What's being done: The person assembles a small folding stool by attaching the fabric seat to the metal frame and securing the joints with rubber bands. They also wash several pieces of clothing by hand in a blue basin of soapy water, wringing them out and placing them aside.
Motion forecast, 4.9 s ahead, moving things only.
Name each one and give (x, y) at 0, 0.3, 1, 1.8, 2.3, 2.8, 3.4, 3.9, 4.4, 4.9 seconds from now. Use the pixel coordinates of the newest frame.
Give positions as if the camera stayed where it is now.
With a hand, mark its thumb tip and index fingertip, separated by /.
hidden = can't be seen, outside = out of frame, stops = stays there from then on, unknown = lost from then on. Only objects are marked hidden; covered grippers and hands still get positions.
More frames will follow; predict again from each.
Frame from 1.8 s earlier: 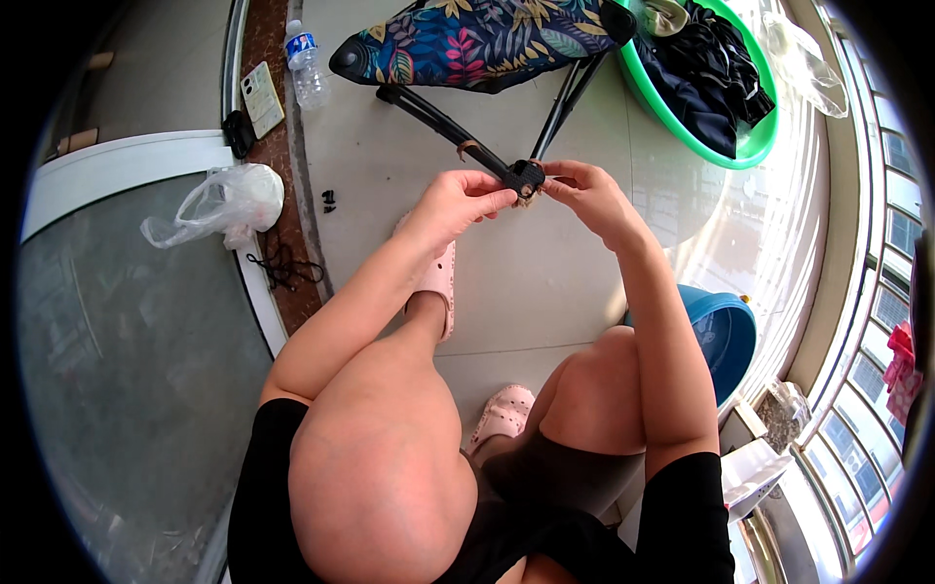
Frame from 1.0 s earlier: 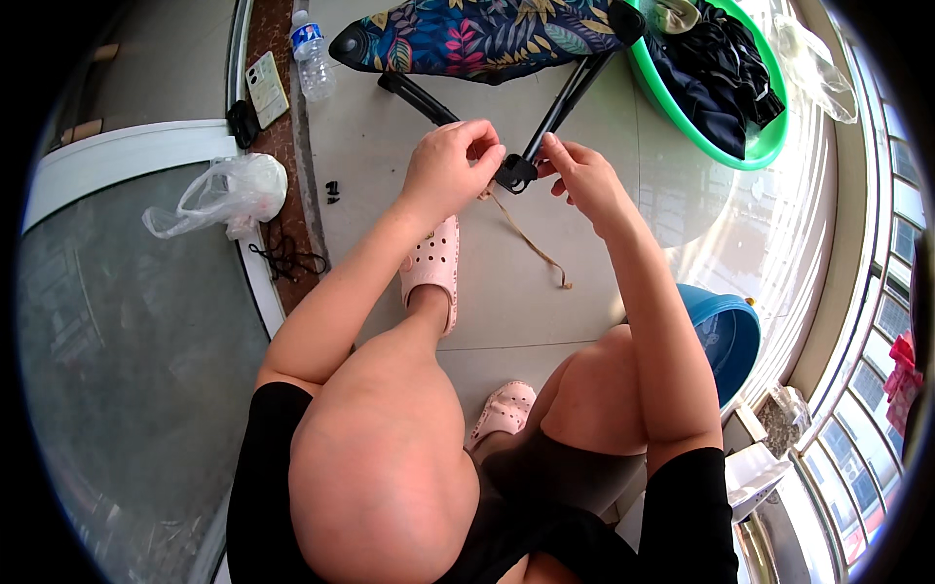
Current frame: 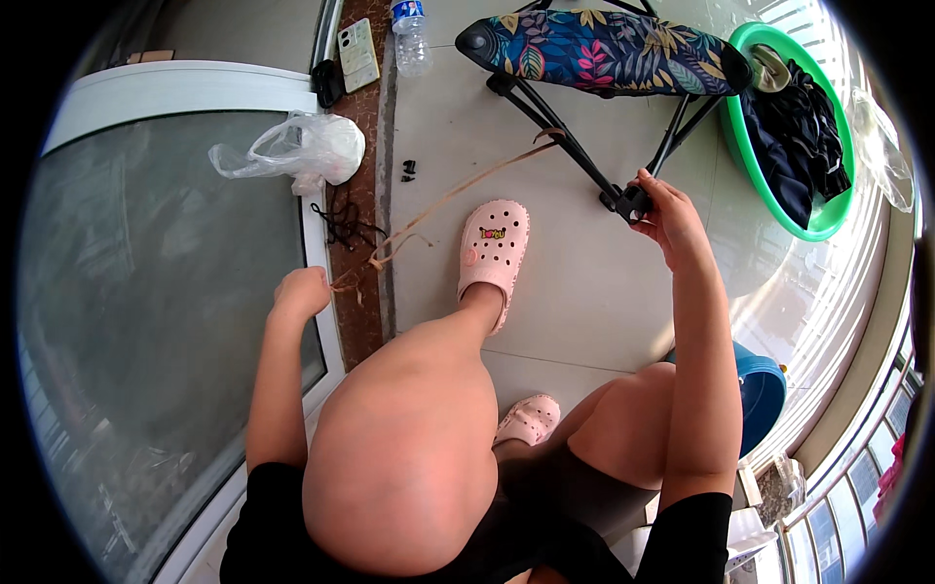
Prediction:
folding stool with leaf-print fabric seat: (606, 73) (604, 74) (604, 65) (597, 67) (605, 91) (601, 101) (599, 106) (601, 111) (608, 110) (612, 116)
tan elastic cord: (424, 216) (462, 226) (353, 232) stops
left hand: (320, 285)/(318, 286) (329, 290)/(318, 283) (526, 255)/(519, 254) (463, 230)/(455, 224) (606, 155)/(619, 178) (602, 171)/(602, 184) (612, 173)/(585, 198) (610, 165)/(614, 185) (627, 181)/(613, 145) (604, 172)/(590, 146)
right hand: (641, 168)/(630, 187) (642, 167)/(628, 188) (639, 164)/(624, 183) (639, 95)/(646, 104) (659, 157)/(666, 174) (616, 197)/(631, 177) (612, 193)/(634, 172) (632, 165)/(637, 170) (650, 159)/(651, 168) (761, 186)/(733, 207)

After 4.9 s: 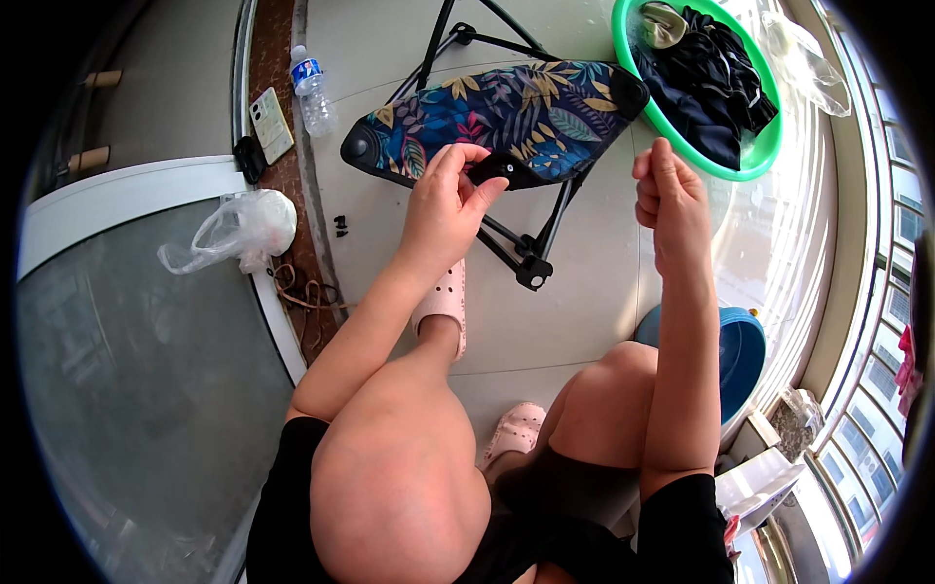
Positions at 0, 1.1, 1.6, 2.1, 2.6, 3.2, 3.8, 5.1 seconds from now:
folding stool with leaf-print fabric seat: (500, 126) (498, 127) (491, 131) (493, 131) (491, 132) (490, 133) (487, 133) (489, 146)
left hand: (504, 184)/(484, 162) (497, 211)/(487, 189) (504, 215)/(488, 194) (520, 218)/(504, 190) (515, 214)/(507, 192) (500, 188)/(491, 187) (501, 203)/(493, 185) (497, 204)/(490, 194)
right hand: (665, 144)/(641, 176) (752, 291)/(753, 288) (516, 205)/(523, 204) (533, 202)/(540, 200) (533, 203)/(542, 202) (532, 201)/(544, 200) (513, 205)/(528, 180) (528, 191)/(526, 200)

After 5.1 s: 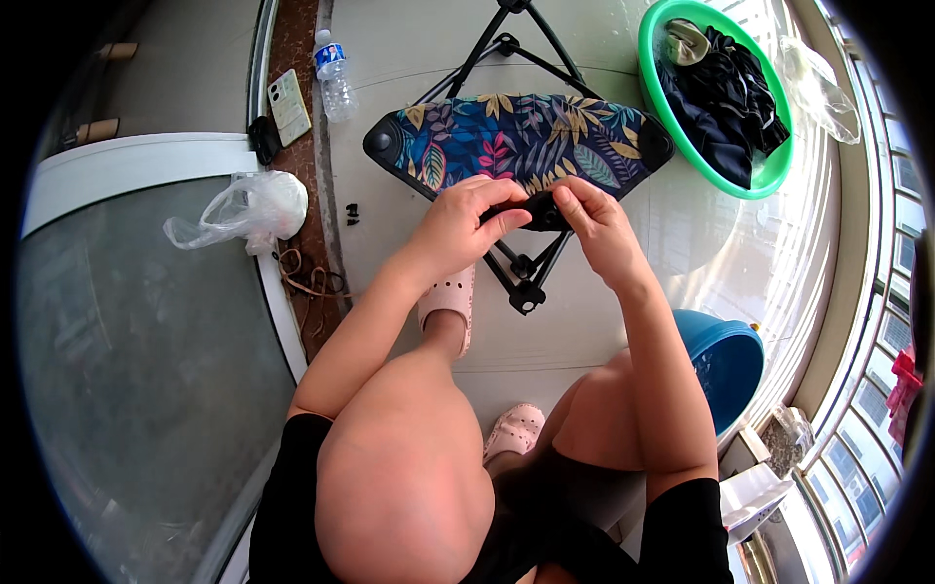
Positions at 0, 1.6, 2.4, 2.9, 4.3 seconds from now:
folding stool with leaf-print fabric seat: (517, 146) (520, 92) (500, 109) (505, 101) (506, 102)
left hand: (521, 203)/(513, 193) (470, 107)/(455, 83) (425, 149)/(421, 139) (399, 212)/(407, 167) (441, 180)/(440, 173)
right hand: (551, 193)/(547, 202) (596, 164)/(606, 140) (622, 146)/(620, 101) (485, 152)/(486, 134) (532, 205)/(499, 187)

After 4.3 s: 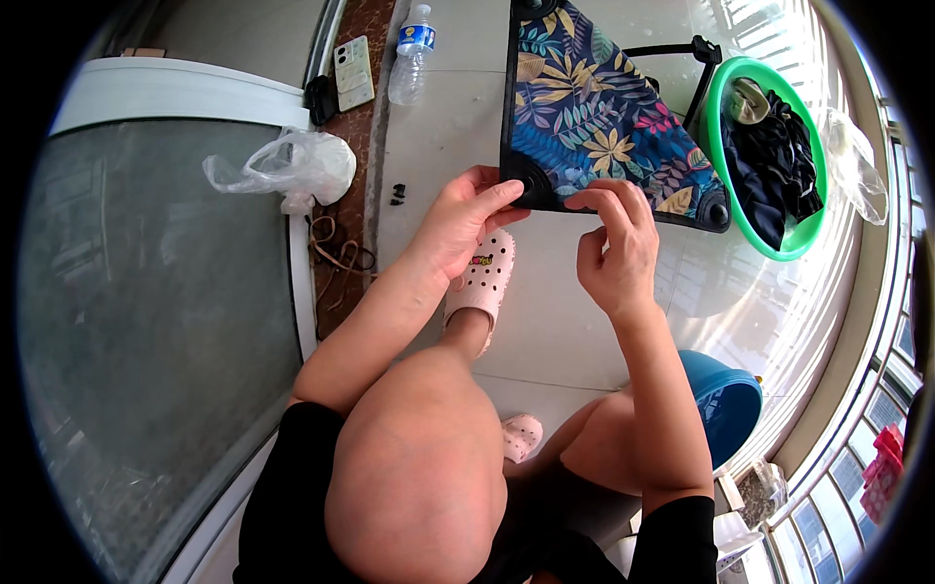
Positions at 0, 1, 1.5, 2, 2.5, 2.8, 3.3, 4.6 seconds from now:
left hand: (518, 182)/(514, 174) (510, 180)/(517, 180) (497, 176)/(512, 183) (505, 177)/(515, 179) (513, 180)/(518, 183) (513, 180)/(518, 188) (506, 178)/(517, 188) (509, 188)/(521, 189)
right hand: (601, 227)/(577, 203) (556, 175)/(562, 186) (539, 215)/(561, 233) (575, 164)/(575, 167) (563, 252)/(567, 235) (589, 190)/(582, 198) (584, 192)/(577, 200) (586, 176)/(570, 189)

